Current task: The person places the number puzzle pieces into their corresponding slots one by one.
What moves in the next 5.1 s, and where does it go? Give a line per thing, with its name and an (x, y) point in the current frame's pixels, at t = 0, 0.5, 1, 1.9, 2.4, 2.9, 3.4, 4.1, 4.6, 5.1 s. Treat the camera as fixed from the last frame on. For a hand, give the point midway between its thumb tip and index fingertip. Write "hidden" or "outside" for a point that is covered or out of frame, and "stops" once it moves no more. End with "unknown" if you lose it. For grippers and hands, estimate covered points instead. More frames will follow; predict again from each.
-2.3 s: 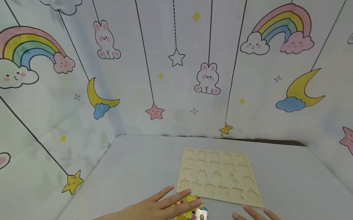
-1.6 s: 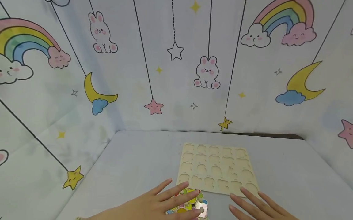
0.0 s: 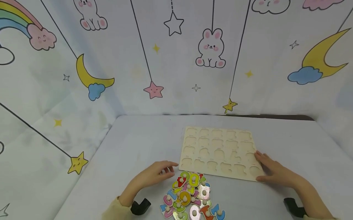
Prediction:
red number 4 puzzle piece: (181, 181) (181, 181) (183, 178) (195, 159) (199, 163) stops
yellow number 8 puzzle piece: (194, 180) (194, 180) (194, 180) (194, 180) (194, 180) (194, 180) (195, 180) (212, 151) (220, 154) (221, 155)
left hand: (178, 171) (181, 182) (184, 181) (195, 156) (200, 162) (198, 162) (198, 180) (215, 151) (224, 154) (224, 154)

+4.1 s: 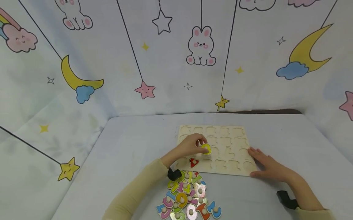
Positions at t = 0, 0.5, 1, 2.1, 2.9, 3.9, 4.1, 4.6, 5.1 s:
yellow number 8 puzzle piece: (206, 149) (214, 152) stops
green and blue number 12 puzzle piece: (200, 182) (200, 182) (200, 182) (200, 179) (199, 177) (207, 184) (209, 185) (210, 169) (219, 139)
left hand: (209, 149) (218, 151) (218, 152) (201, 182) (199, 175) (212, 189) (212, 189) (213, 168) (224, 136)

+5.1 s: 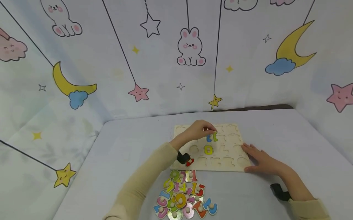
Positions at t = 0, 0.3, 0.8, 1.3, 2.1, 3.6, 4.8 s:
green and blue number 12 puzzle piece: (212, 137) (219, 135) (220, 139) stops
yellow and red number 11 puzzle piece: (191, 176) (191, 176) (191, 176) (191, 176) (191, 176) (204, 165) (229, 132)
left hand: (217, 133) (225, 132) (226, 135) (221, 138) (190, 175) (207, 165) (229, 129)

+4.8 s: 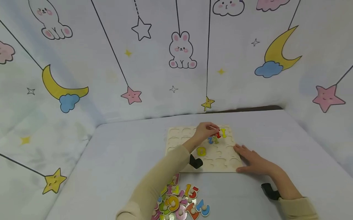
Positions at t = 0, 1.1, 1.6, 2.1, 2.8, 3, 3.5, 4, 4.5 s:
yellow and red number 11 puzzle piece: (221, 133) (227, 139) stops
left hand: (220, 130) (227, 137) (230, 140) (228, 139) (223, 149) (211, 164) (192, 194) stops

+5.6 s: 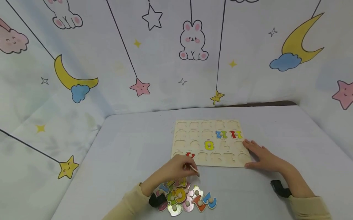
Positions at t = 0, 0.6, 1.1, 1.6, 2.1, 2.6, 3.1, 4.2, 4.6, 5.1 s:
yellow and red number 15 puzzle piece: (194, 169) (176, 133) (179, 131) (178, 131) (180, 133) stops
left hand: (197, 173) (178, 130) (179, 128) (180, 127) (186, 129) (187, 132) (187, 134) (175, 166) (178, 168) (179, 172)

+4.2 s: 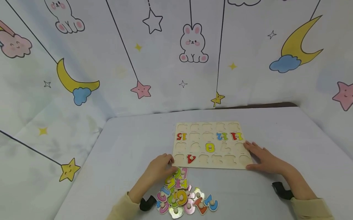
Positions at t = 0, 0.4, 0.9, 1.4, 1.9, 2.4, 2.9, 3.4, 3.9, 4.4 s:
green number 6 puzzle piece: (176, 172) (176, 172) (176, 172) (180, 172) (217, 145) (238, 144) (242, 146) stops
left hand: (176, 168) (179, 170) (180, 174) (185, 174) (220, 146) (241, 141) (246, 145) (245, 147) (244, 146) (240, 158)

